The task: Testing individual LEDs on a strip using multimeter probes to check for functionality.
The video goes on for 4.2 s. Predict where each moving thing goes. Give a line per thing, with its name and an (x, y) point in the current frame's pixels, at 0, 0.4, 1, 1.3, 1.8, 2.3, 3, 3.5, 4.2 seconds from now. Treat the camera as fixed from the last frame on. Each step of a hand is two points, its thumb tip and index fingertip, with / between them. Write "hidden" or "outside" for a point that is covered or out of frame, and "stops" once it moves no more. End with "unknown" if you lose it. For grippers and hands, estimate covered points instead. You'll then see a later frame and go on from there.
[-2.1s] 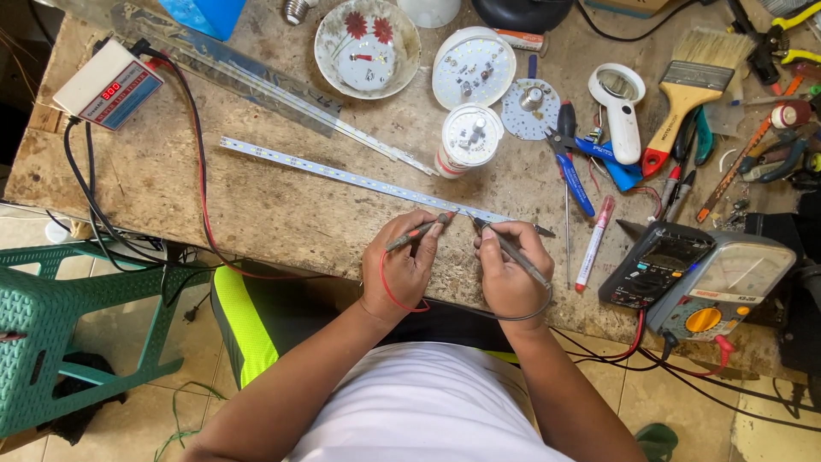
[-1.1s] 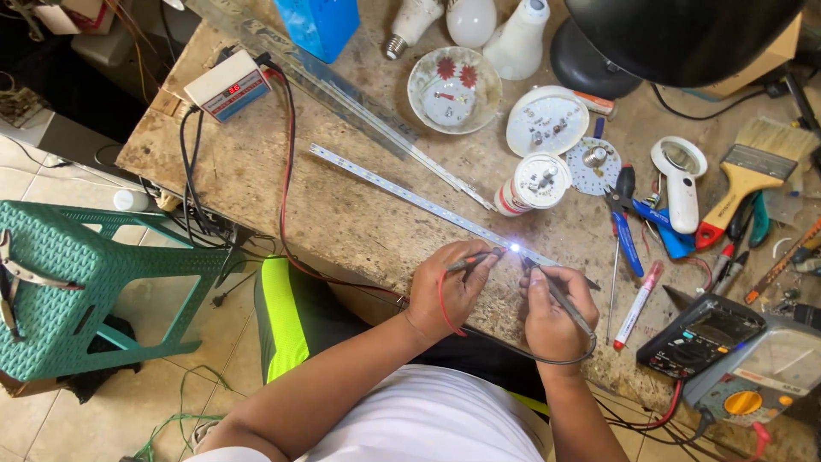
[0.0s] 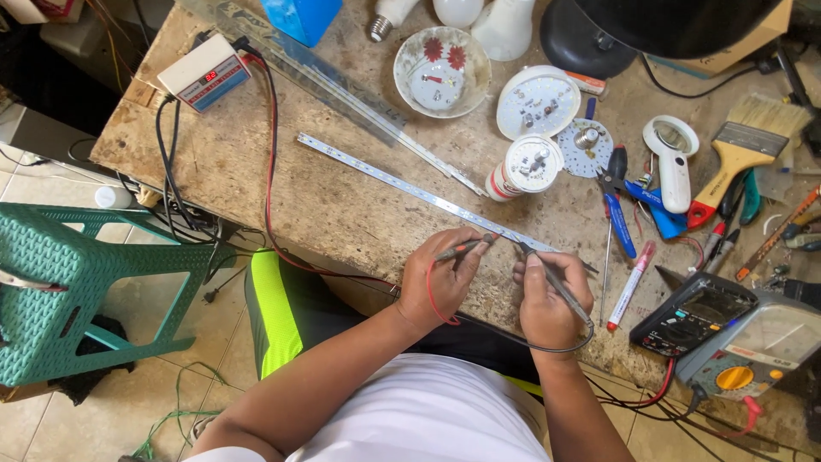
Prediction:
test probe with red lead: (463, 248) (404, 238) (396, 220) (389, 218) (399, 215) (403, 220) (400, 226) (401, 226) (390, 217)
test probe with black lead: (557, 284) (554, 284) (548, 285) (546, 283) (546, 285) (543, 283) stops
left hand: (485, 246)/(480, 237) (423, 231)/(424, 221) (413, 217)/(412, 211) (410, 213)/(410, 208) (417, 209)/(416, 207) (419, 217)/(422, 212) (421, 218)/(420, 213) (420, 221)/(417, 215) (412, 213)/(405, 207)
right hand: (533, 256)/(533, 254) (529, 256)/(531, 254) (526, 260)/(529, 256) (532, 261)/(533, 255) (528, 263)/(527, 262) (522, 263)/(523, 263) stops

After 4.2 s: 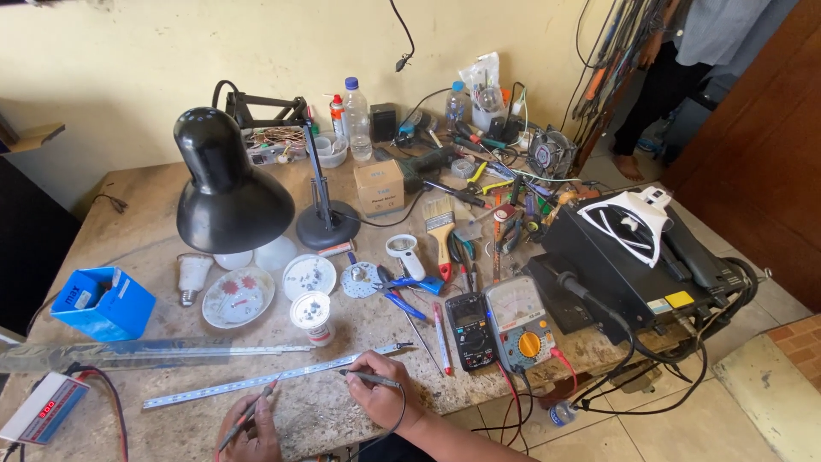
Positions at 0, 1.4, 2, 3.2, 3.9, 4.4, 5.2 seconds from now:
test probe with red lead: (248, 415) (248, 415) (254, 415) (219, 420) (227, 419) stops
test probe with black lead: (372, 377) (369, 377) (376, 381) (309, 386) (301, 387) stops
left hand: (262, 399)/(259, 400) (263, 398)/(261, 399) (266, 398)/(262, 397) (231, 404)/(228, 403) (240, 402)/(236, 401) stops
right hand: (350, 376)/(351, 375) (347, 373)/(349, 373) (354, 377)/(352, 374) (291, 384)/(291, 378) (283, 385)/(281, 378) stops

